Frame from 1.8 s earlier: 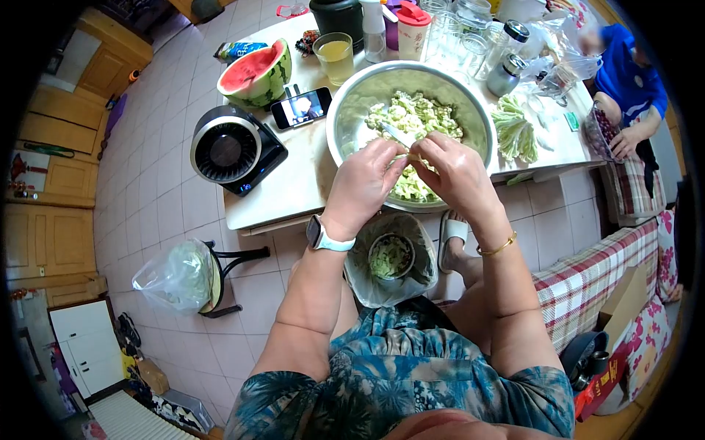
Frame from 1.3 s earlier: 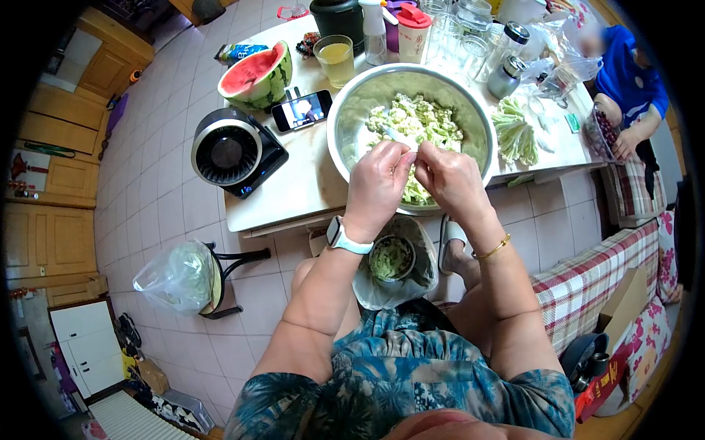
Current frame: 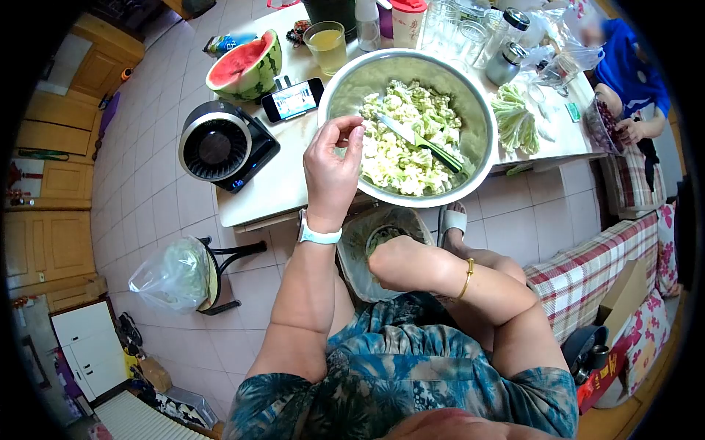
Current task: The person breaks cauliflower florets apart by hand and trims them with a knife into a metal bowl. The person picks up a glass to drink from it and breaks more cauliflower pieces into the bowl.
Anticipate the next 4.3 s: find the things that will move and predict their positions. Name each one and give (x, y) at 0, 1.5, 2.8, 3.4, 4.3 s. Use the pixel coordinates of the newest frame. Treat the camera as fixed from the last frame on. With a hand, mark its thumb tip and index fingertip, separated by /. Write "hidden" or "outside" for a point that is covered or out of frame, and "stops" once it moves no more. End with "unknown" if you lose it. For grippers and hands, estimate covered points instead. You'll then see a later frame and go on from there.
left hand: (362, 128)/(360, 121) (388, 154)/(392, 138) (427, 173)/(430, 157) (360, 133)/(361, 127) (394, 151)/(387, 144)
right hand: (389, 279)/(392, 272) (409, 156)/(412, 153) (426, 263)/(420, 258) (395, 174)/(397, 173) (404, 151)/(401, 141)

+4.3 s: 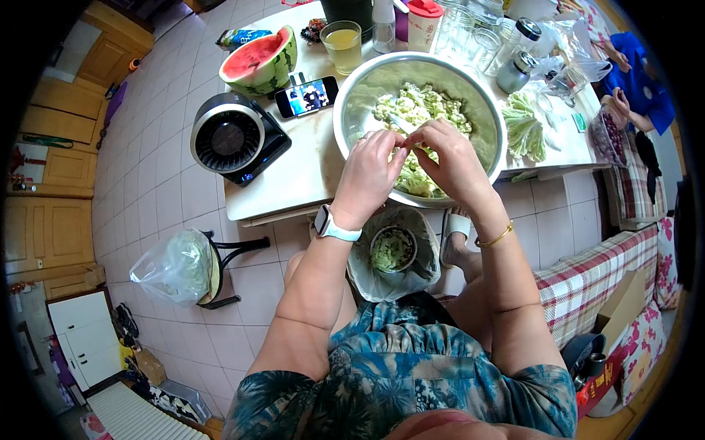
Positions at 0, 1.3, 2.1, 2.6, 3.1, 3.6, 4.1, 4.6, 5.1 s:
left hand: (408, 151)/(402, 144) (442, 162)/(438, 156) (370, 131)/(376, 126) (395, 151)/(394, 132) (402, 151)/(408, 136) (408, 160)/(409, 147) (408, 164)/(400, 160) (418, 142)/(412, 141) (357, 116)/(362, 109)
right hand: (418, 152)/(416, 142) (475, 148)/(464, 158) (405, 170)/(406, 172) (410, 158)/(407, 147) (419, 158)/(418, 149) (424, 160)/(425, 154) (419, 162)/(424, 159) (461, 125)/(469, 126) (413, 259)/(409, 249)

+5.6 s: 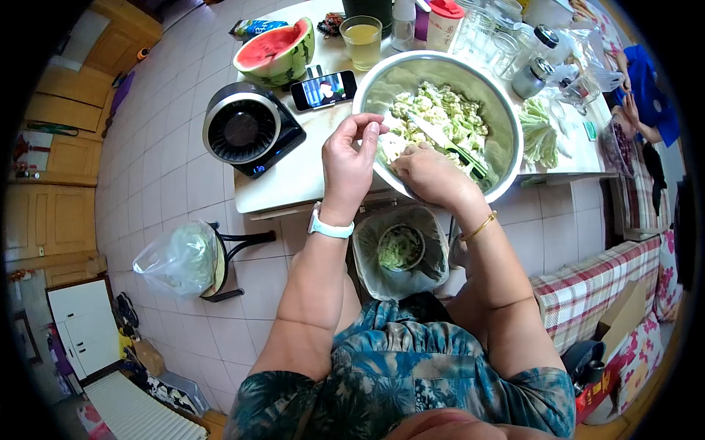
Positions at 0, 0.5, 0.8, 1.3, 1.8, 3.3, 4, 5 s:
small cauliflower piece: hidden hidden (416, 134) (432, 150) hidden hidden hidden hidden
left hand: (377, 124)/(381, 119) (392, 134)/(385, 122) (409, 139)/(411, 133) (432, 157)/(428, 151) (437, 149)/(429, 148) (390, 128)/(384, 129) (387, 130)/(383, 131) (395, 134)/(392, 132)
right hand: (401, 174)/(398, 170) (417, 171)/(406, 149) (436, 159)/(429, 140) (444, 156)/(451, 154) (437, 155)/(447, 158) (429, 166)/(426, 161) (429, 165)/(424, 161) (476, 159)/(474, 144)

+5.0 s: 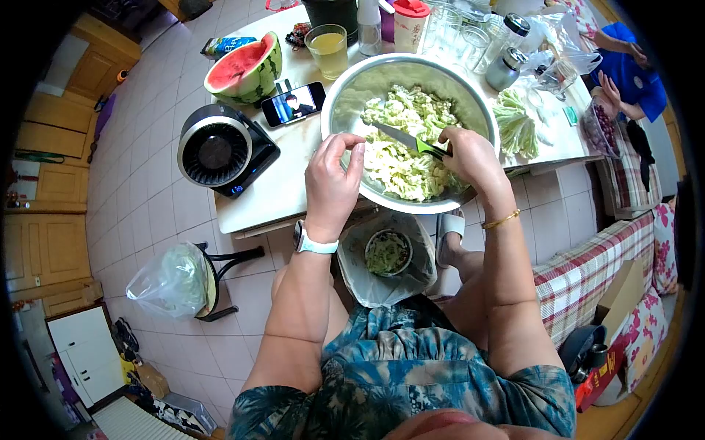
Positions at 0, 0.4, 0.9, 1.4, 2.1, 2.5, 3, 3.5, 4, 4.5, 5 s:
green and black handled knife: (419, 144) (444, 131) (443, 124) stops
small cauliflower piece: hidden hidden hidden hidden (397, 141) (401, 143) (409, 138) (419, 153) (431, 174) hidden hidden
left hand: (362, 145)/(360, 142) (362, 147)/(359, 145) (362, 149)/(358, 145) (376, 146)/(373, 130) (396, 145)/(395, 134) (401, 149)/(395, 148) (409, 140)/(400, 147) (421, 139)/(414, 137) (438, 178)/(429, 172) (432, 163)/(431, 139) (360, 129)/(362, 124)
right hand: (452, 159)/(448, 144) (456, 143)/(460, 131) (404, 158)/(399, 155) (406, 149)/(404, 141) (411, 147)/(410, 137) (410, 152)/(413, 148) (414, 148)/(420, 151) (423, 145)/(431, 148) (439, 172)/(441, 195) (546, 227)/(523, 218) (399, 291)/(394, 279)

